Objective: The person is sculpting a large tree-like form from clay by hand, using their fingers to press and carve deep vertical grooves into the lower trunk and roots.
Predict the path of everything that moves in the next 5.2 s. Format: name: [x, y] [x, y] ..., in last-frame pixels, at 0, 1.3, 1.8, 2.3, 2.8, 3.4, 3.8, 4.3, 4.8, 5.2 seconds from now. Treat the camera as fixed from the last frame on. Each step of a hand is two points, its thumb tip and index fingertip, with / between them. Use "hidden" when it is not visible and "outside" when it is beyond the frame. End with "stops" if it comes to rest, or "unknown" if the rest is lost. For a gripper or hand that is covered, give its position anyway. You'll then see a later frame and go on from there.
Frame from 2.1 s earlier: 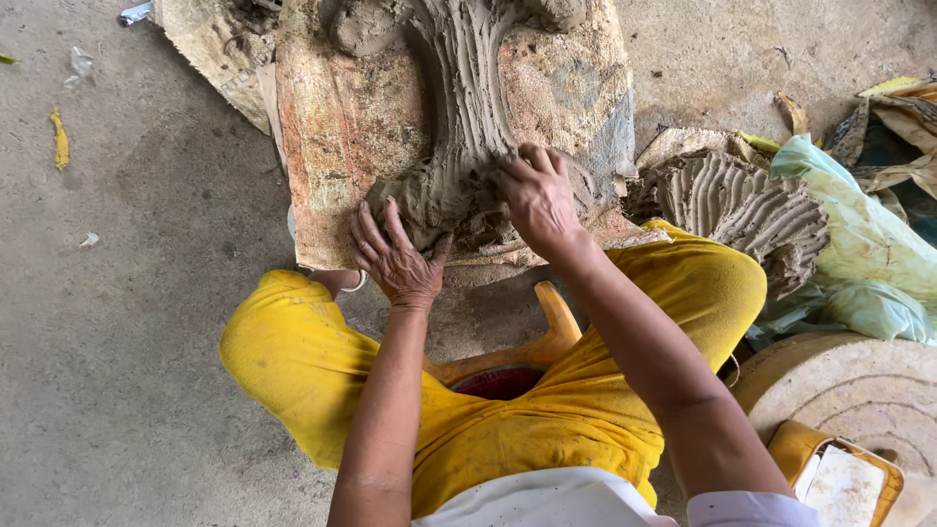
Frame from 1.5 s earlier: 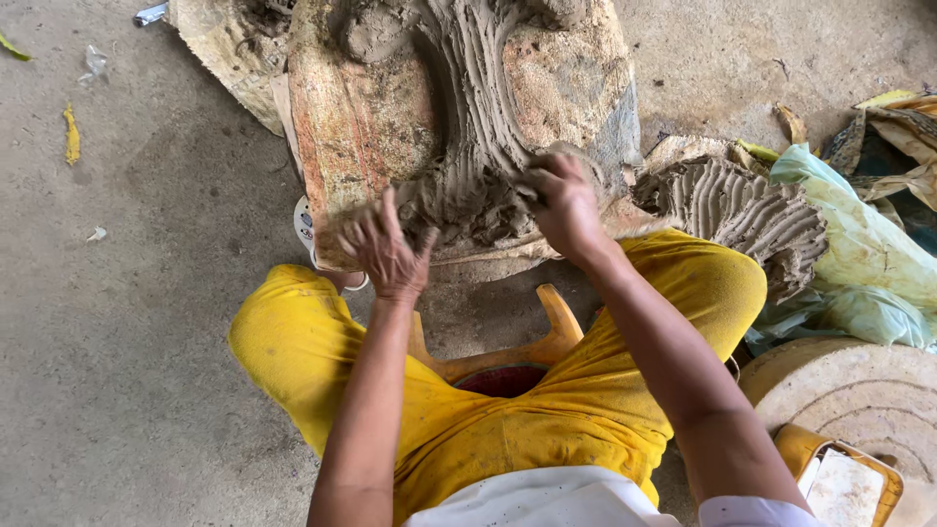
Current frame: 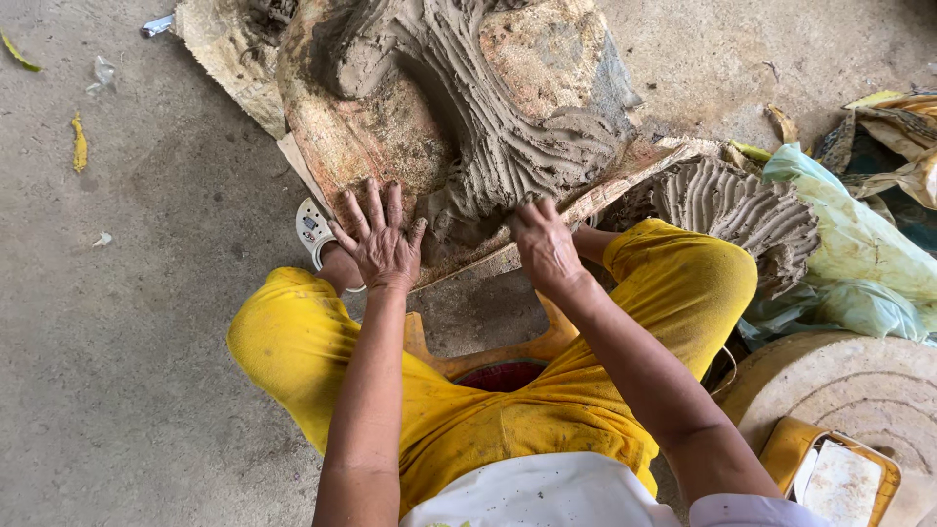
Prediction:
clay tree sculpture on sack-covered turntable: [468, 105] [466, 100] [460, 94] [460, 86] [469, 99] [476, 94] [486, 101] [470, 106] [462, 108] [475, 111]
left hand: [425, 220]/[393, 183] [449, 220]/[417, 186] [459, 214]/[422, 186] [467, 218]/[430, 190] [464, 229]/[432, 198] [477, 231]/[415, 176] [461, 250]/[413, 178] [433, 246]/[362, 192] [421, 259]/[331, 211] [428, 260]/[337, 215]
right hand: [527, 231]/[510, 224] [527, 148]/[520, 148] [525, 243]/[511, 237] [499, 175]/[507, 177] [529, 290]/[523, 286] [541, 301]/[526, 293] [560, 225]/[546, 204] [599, 215]/[596, 192] [467, 177]/[464, 168] [442, 215]/[442, 205]

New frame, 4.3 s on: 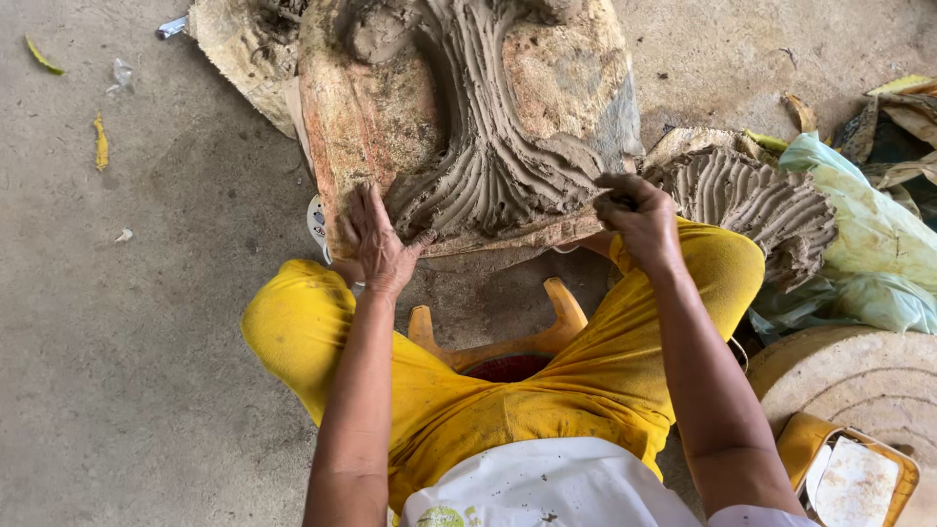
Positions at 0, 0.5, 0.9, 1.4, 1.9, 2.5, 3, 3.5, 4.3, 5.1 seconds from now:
small lump of wet clay: [615, 199] hidden hidden hidden hidden hidden hidden [601, 170] [551, 151] [617, 175]
left hand: [438, 236]/[368, 182] [426, 249]/[337, 201] [433, 250]/[344, 206] [433, 252]/[343, 210] [407, 221]/[344, 202] [429, 247]/[341, 200] [423, 248]/[338, 194] [420, 244]/[333, 187] [416, 244]/[331, 186] [419, 248]/[338, 204]
right hand: [603, 203]/[600, 180] [471, 166]/[468, 157] [447, 204]/[447, 194] [464, 157]/[450, 156] [392, 218]/[402, 209] [502, 163]/[504, 161] [528, 160]/[520, 162] [600, 169]/[581, 169] [574, 153]/[551, 157] [609, 191]/[600, 170]

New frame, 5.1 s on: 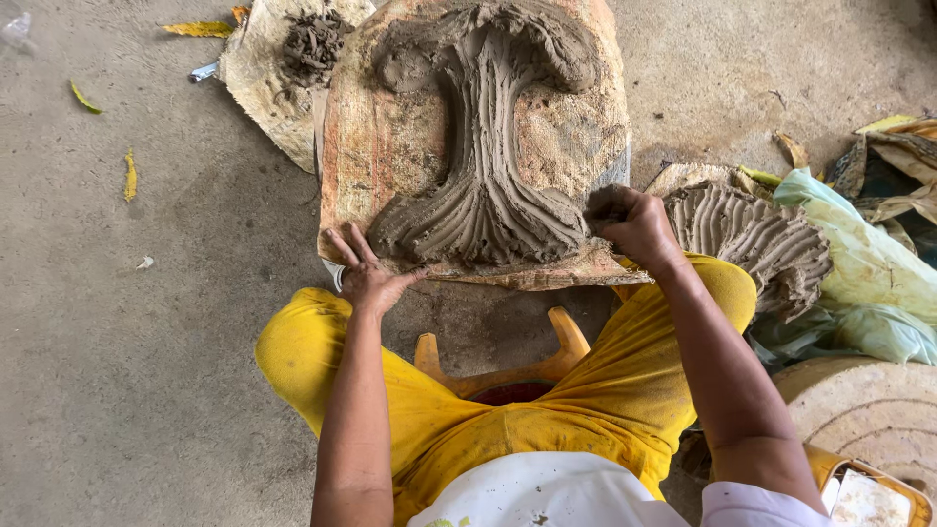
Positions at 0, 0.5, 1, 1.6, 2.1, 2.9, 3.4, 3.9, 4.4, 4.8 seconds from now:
clay tree sculpture on sack-covered turntable: [480, 135] [480, 135] [480, 135] [476, 139] [472, 132] [461, 132] [463, 128] [463, 128] [467, 132] [478, 139]
small lump of wet clay: [605, 206] [918, 229] outside [839, 226] [514, 120] [487, 78] [484, 47] [486, 60] [510, 126] [595, 139]
left hand: [417, 273]/[343, 230] [425, 280]/[346, 232] [434, 281]/[364, 249] [398, 241]/[357, 211] [419, 224]/[365, 204] [457, 165]/[437, 130] [425, 166]/[406, 144] [432, 163]/[413, 142] [432, 164]/[416, 141] [430, 151]/[418, 112]
right hand: [598, 221]/[589, 202] [866, 241]/outside [836, 271]/outside [804, 228]/[836, 210] [503, 141]/[493, 123] [492, 90]/[476, 75] [498, 66]/[496, 87] [501, 72]/[477, 67] [527, 128]/[508, 136] [590, 148]/[591, 148]

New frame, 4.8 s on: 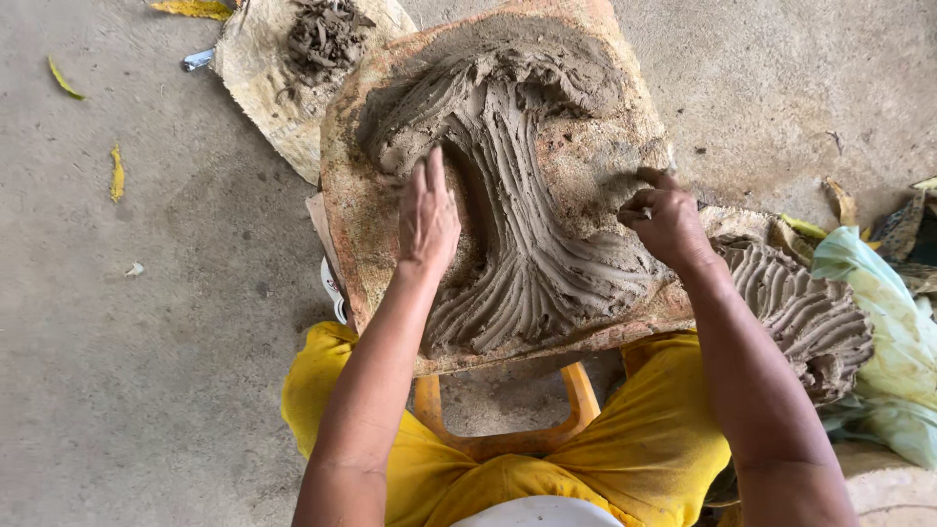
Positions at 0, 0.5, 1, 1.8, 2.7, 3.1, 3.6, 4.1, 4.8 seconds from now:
small lump of wet clay: [630, 198] [619, 199] [623, 202] [622, 213] [567, 311] [556, 140] [543, 175] [540, 114] [523, 175]
left hand: [443, 192]/[433, 151] [455, 159]/[443, 126] [442, 172]/[452, 126] [451, 208]/[472, 195] [499, 317]/[484, 302] [416, 220]/[393, 190] [416, 216]/[396, 189] [415, 218]/[394, 192] [419, 221]/[398, 196]
right hand: [623, 207]/[624, 207] [618, 217]/[618, 218] [617, 228]/[618, 223] [615, 236]/[615, 234] [557, 343]/[549, 324] [542, 154]/[541, 135] [532, 180]/[529, 177] [536, 124]/[524, 114] [510, 188]/[513, 184]

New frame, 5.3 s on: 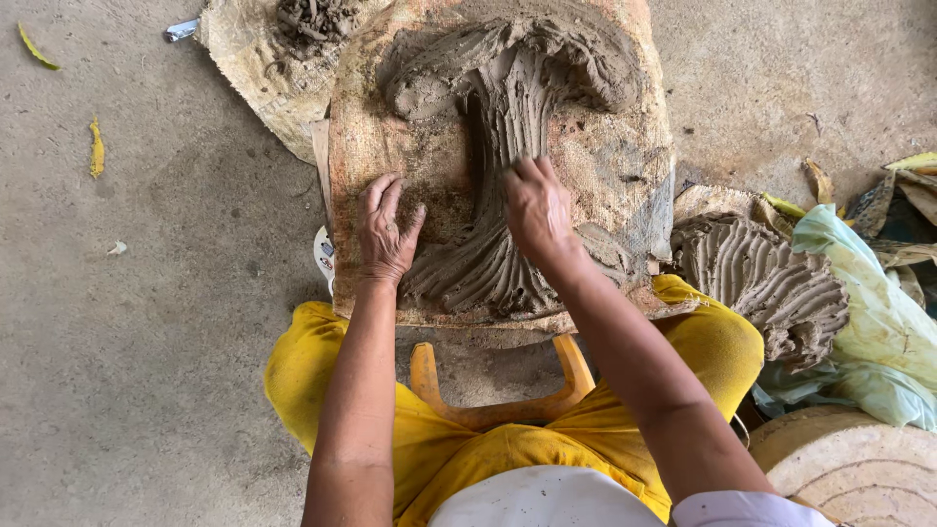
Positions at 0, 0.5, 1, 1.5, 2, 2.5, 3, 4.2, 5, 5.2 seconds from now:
clay tree sculpture on sack-covered turntable: [507, 158] [507, 158] [500, 155] [500, 153] [500, 152] [487, 150] [484, 149] [484, 149] [496, 149] [491, 151]
small lump of wet clay: hidden hidden hidden [550, 289] [652, 191] [676, 186] [670, 180] [677, 171] [678, 180] [678, 179]
left hand: [427, 203]/[402, 177] [426, 205]/[401, 180] [425, 222]/[402, 185] [536, 358]/[529, 288] [450, 156]/[367, 111] [427, 118]/[365, 71] [419, 110]/[346, 75] [397, 116]/[346, 54] [427, 89]/[381, 3] [437, 86]/[404, 5]
right hand: [521, 179]/[504, 174] [518, 137]/[505, 147] [495, 241]/[498, 248] [537, 287]/[530, 285] [638, 196]/[634, 195] [671, 191]/[678, 176] [665, 184]/[669, 167] [671, 181]/[674, 158] [665, 190]/[668, 170] [666, 187]/[669, 166]

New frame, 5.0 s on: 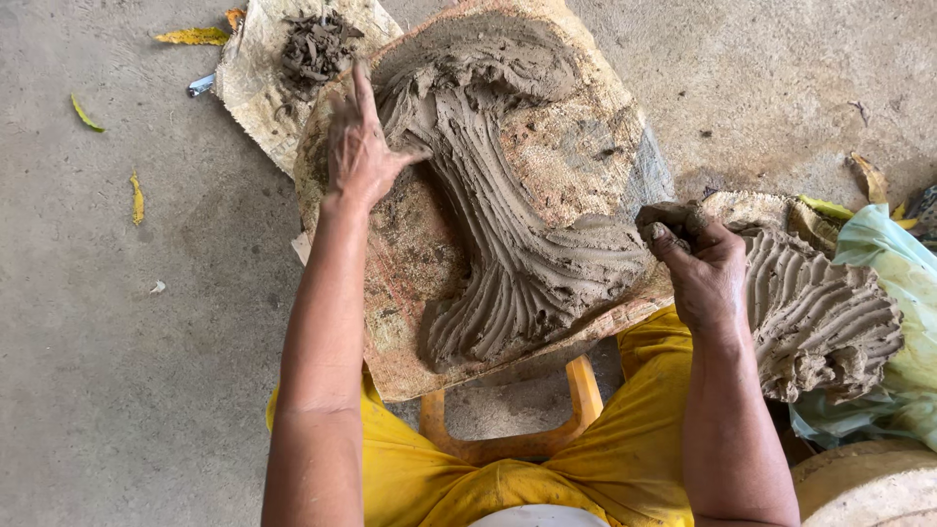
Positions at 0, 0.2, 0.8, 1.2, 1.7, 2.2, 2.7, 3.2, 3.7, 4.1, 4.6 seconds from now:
small lump of wet clay: [668, 222] [667, 222] [666, 220] [668, 215] [669, 216] [664, 226] [679, 211] outside hidden hidden hidden
left hand: [406, 136]/[349, 61] [419, 130]/[375, 57] [472, 105]/[458, 20] [498, 124]/[464, 31] [466, 130]/[435, 21] [466, 104]/[429, 40] [421, 103]/[349, 32] [376, 240]/[370, 231] [364, 246]/[347, 230] [376, 243]/[360, 238] [384, 237]/[360, 224]
right hand: [653, 235]/[656, 212] [654, 232]/[656, 208] [650, 234]/[652, 209] [653, 227]/[655, 205] [652, 232]/[650, 205] [646, 236]/[645, 218] [664, 226]/[673, 200] [908, 320]/outside [729, 375]/[782, 353] [738, 364]/[807, 347] [680, 202]/[716, 148]

